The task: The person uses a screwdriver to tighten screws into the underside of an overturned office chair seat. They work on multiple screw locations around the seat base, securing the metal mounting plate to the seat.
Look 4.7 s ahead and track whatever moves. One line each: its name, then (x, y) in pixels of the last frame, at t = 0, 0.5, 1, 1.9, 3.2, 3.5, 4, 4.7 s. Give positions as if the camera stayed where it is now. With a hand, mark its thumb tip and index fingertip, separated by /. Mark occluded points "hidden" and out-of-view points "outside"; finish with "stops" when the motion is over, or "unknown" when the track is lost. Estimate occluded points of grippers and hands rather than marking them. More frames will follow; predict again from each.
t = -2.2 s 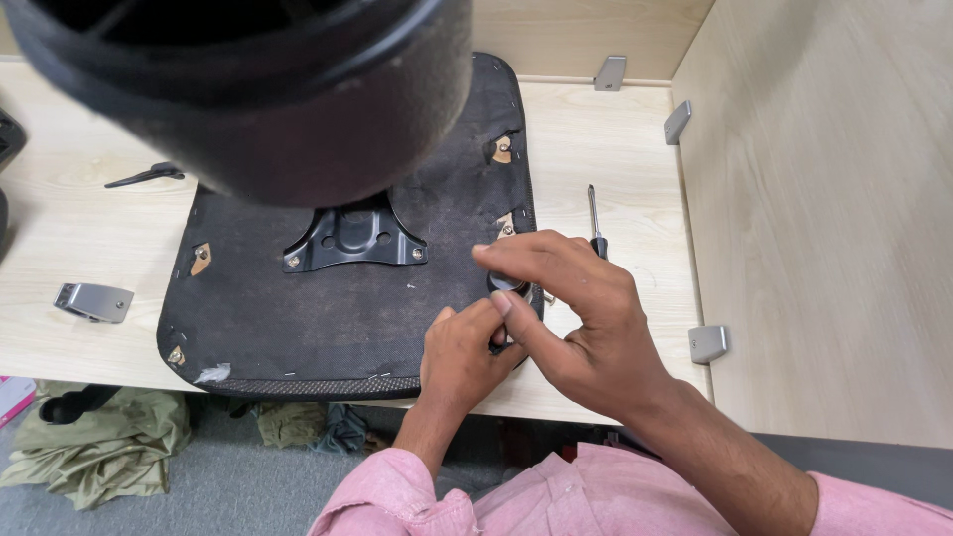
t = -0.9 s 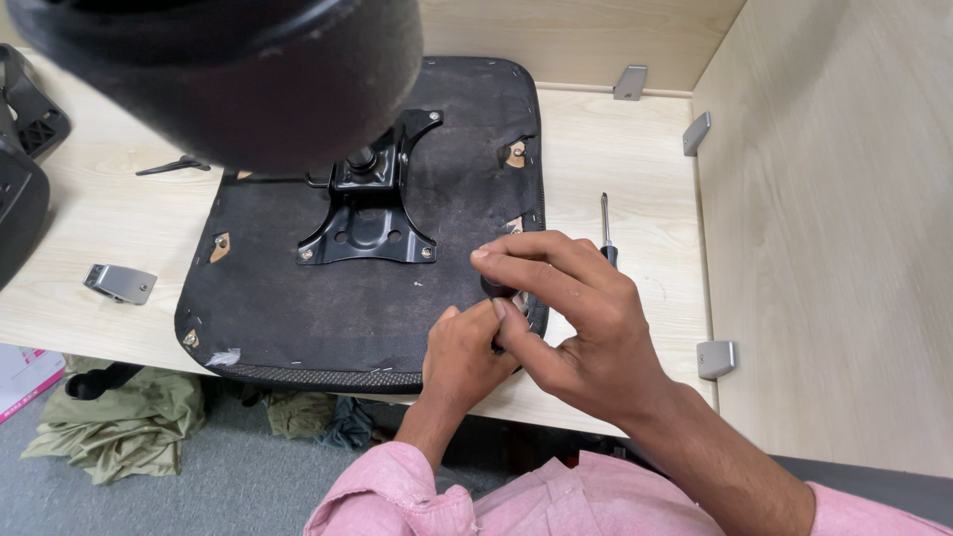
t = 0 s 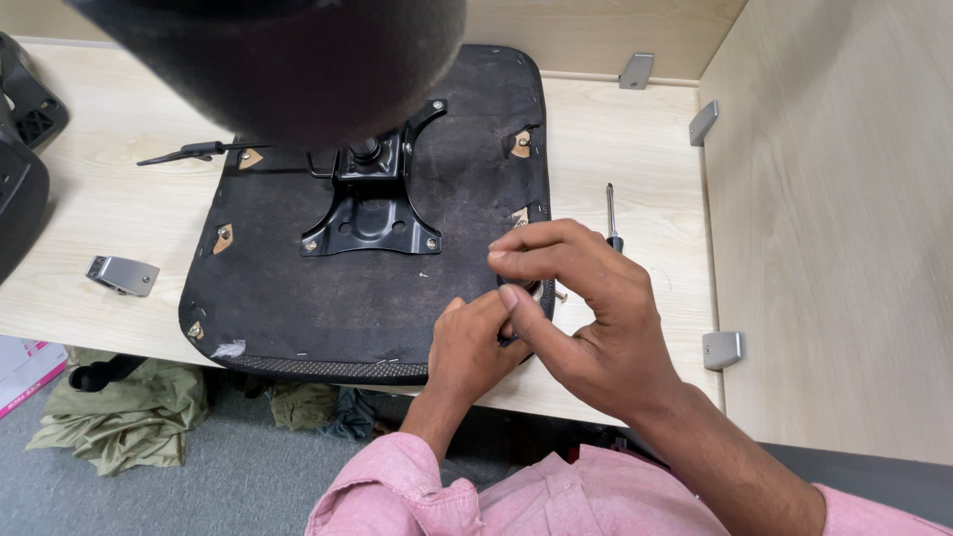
right hand: (509, 295)/(499, 270) (498, 307)/(497, 282) (497, 318)/(495, 285) (508, 301)/(502, 273) (507, 306)/(500, 286) (505, 303)/(491, 280) (514, 289)/(499, 261) (504, 305)/(493, 269)

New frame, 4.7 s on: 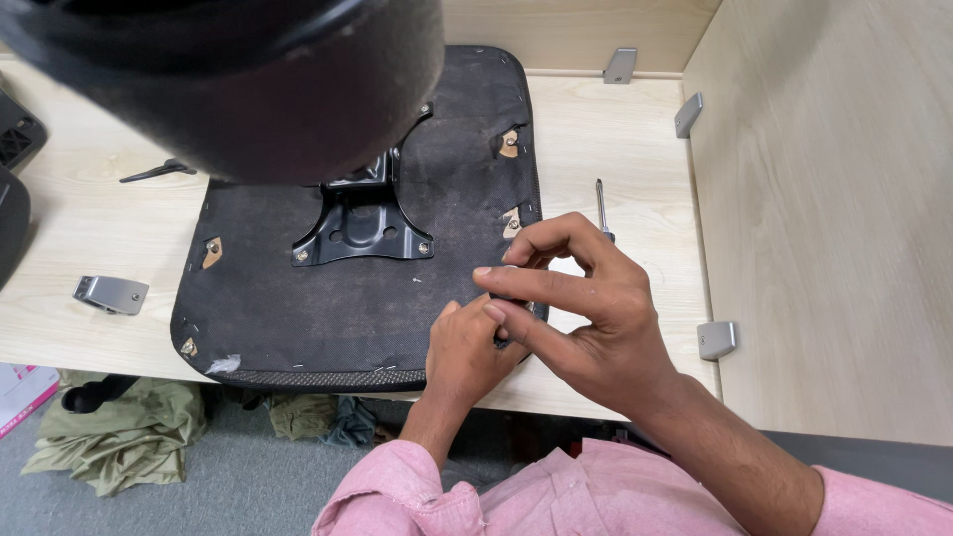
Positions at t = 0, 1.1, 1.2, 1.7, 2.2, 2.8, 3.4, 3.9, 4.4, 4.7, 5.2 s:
black-handled screwdriver: (509, 299) (518, 290) (524, 286) (511, 289) (515, 295) (507, 328) (515, 294) (520, 283) (507, 293) stops
right hand: (496, 311)/(482, 276) (508, 305)/(495, 267) (521, 299)/(502, 259) (504, 307)/(488, 267) (522, 309)/(496, 273) (487, 345)/(475, 318) (512, 314)/(490, 274) (524, 295)/(496, 255) (517, 309)/(488, 273) (517, 301)/(496, 261) (508, 305)/(488, 272)

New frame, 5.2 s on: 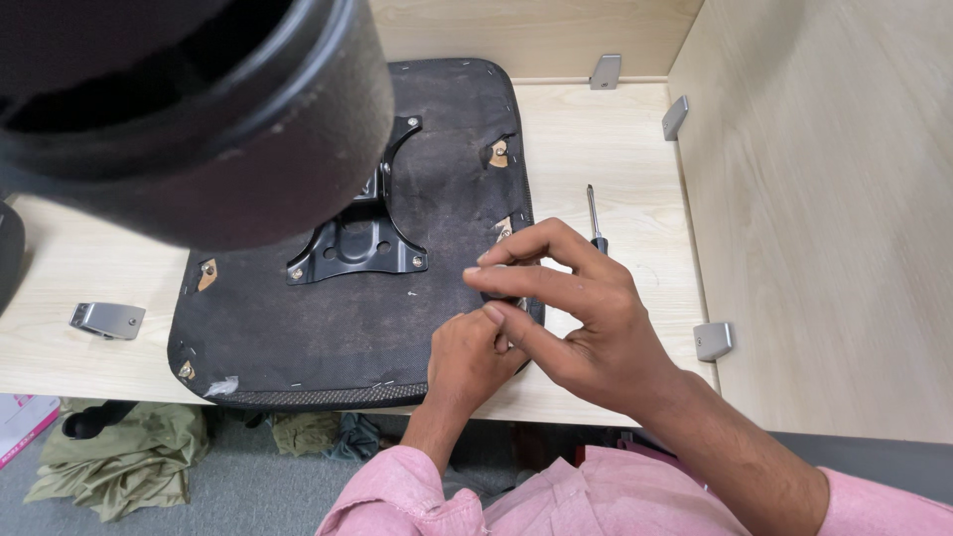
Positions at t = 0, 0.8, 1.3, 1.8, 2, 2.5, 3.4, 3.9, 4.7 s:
black-handled screwdriver: (503, 299) (503, 302) (504, 299) (502, 309) (495, 295) (500, 299) (494, 304) (503, 310) (497, 324)
right hand: (496, 315)/(474, 283) (506, 321)/(481, 283) (506, 317)/(487, 292) (485, 328)/(483, 292) (497, 311)/(479, 278) (507, 315)/(485, 298) (496, 324)/(469, 289) (494, 339)/(479, 305) (501, 358)/(474, 324)

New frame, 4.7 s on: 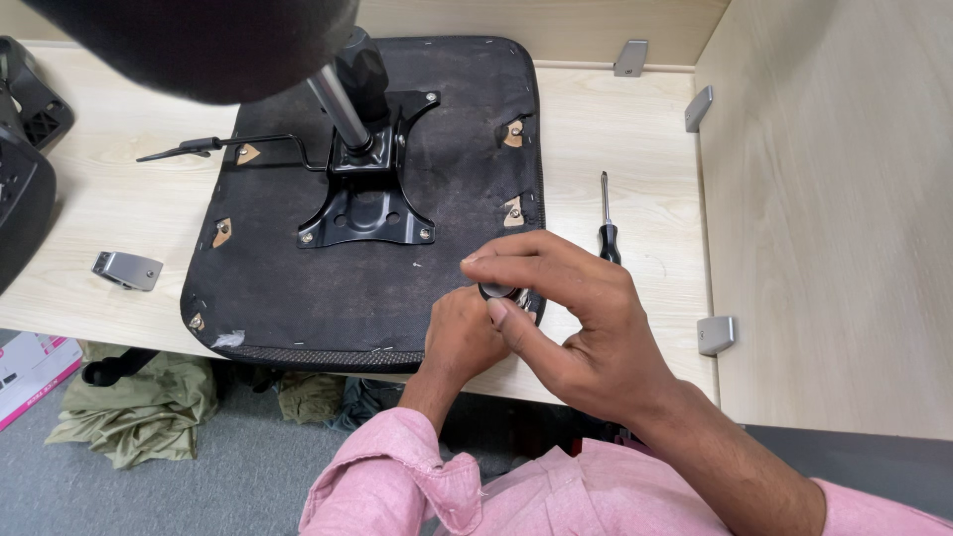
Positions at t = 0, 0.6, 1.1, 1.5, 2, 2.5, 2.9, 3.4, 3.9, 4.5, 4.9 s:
left hand: (529, 315)/(504, 317) (531, 320)/(516, 291) (536, 310)/(514, 291) (535, 319)/(522, 272) (526, 316)/(514, 298) (533, 319)/(521, 291) (537, 312)/(515, 281) (534, 324)/(521, 294) (528, 321)/(516, 301) (527, 321)/(518, 307) (525, 323)/(521, 297)
right hand: (496, 310)/(473, 274) (490, 300)/(480, 260) (475, 306)/(460, 260) (465, 318)/(454, 278) (473, 315)/(453, 278) (485, 305)/(462, 274) (469, 320)/(457, 290) (471, 303)/(464, 271) (467, 319)/(450, 285) (480, 316)/(460, 285) (482, 302)/(464, 275)

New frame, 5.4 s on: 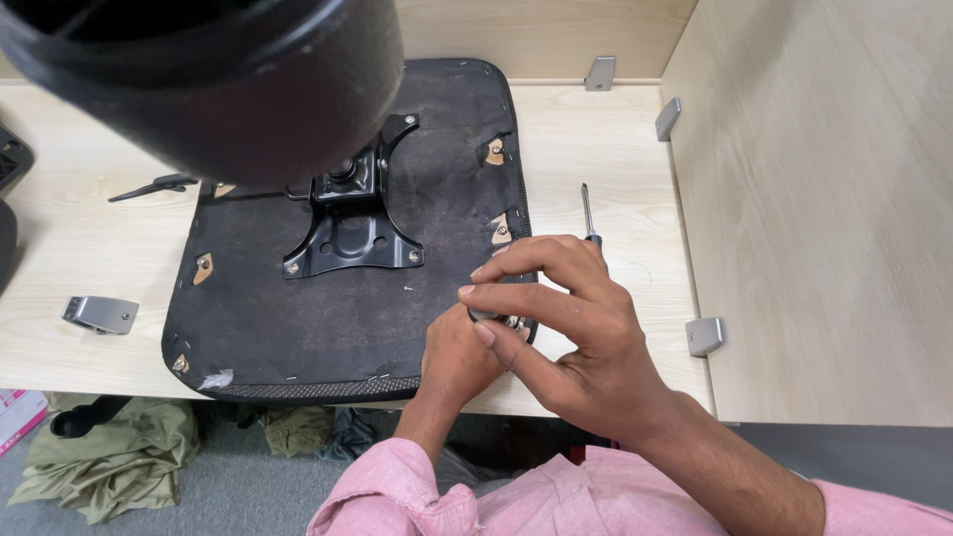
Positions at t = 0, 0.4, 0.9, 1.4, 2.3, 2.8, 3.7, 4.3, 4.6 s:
black-handled screwdriver: (488, 316) (484, 329) (482, 322) (489, 323) (488, 318) (504, 302) (505, 289) (495, 304) (499, 304)
left hand: (519, 330)/(507, 320) (522, 328)/(507, 309) (523, 338)/(508, 322) (525, 334)/(515, 322) (526, 331)/(516, 301) (518, 334)/(510, 311) (521, 334)/(508, 314) (524, 327)/(512, 314) (527, 331)/(513, 323)
right hand: (483, 332)/(471, 307) (474, 350)/(471, 319) (476, 339)/(470, 310) (480, 332)/(480, 310) (485, 334)/(466, 300) (504, 308)/(483, 275) (497, 296)/(489, 260) (493, 318)/(464, 276) (482, 321)/(461, 281)

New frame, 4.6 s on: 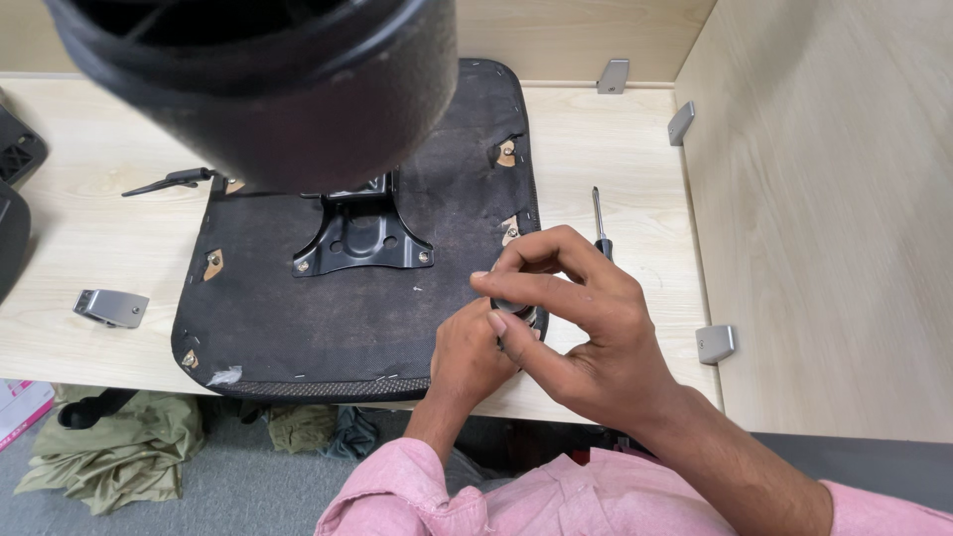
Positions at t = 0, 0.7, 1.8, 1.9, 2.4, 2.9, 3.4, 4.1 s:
black-handled screwdriver: (509, 308) (508, 313) (518, 296) (521, 303) (524, 310) (528, 309) (517, 325) (549, 311)
right hand: (495, 327)/(475, 286) (496, 336)/(479, 291) (527, 309)/(490, 278) (521, 326)/(501, 290) (507, 318)/(493, 282) (500, 327)/(490, 274) (490, 344)/(478, 309) (534, 326)/(537, 335)

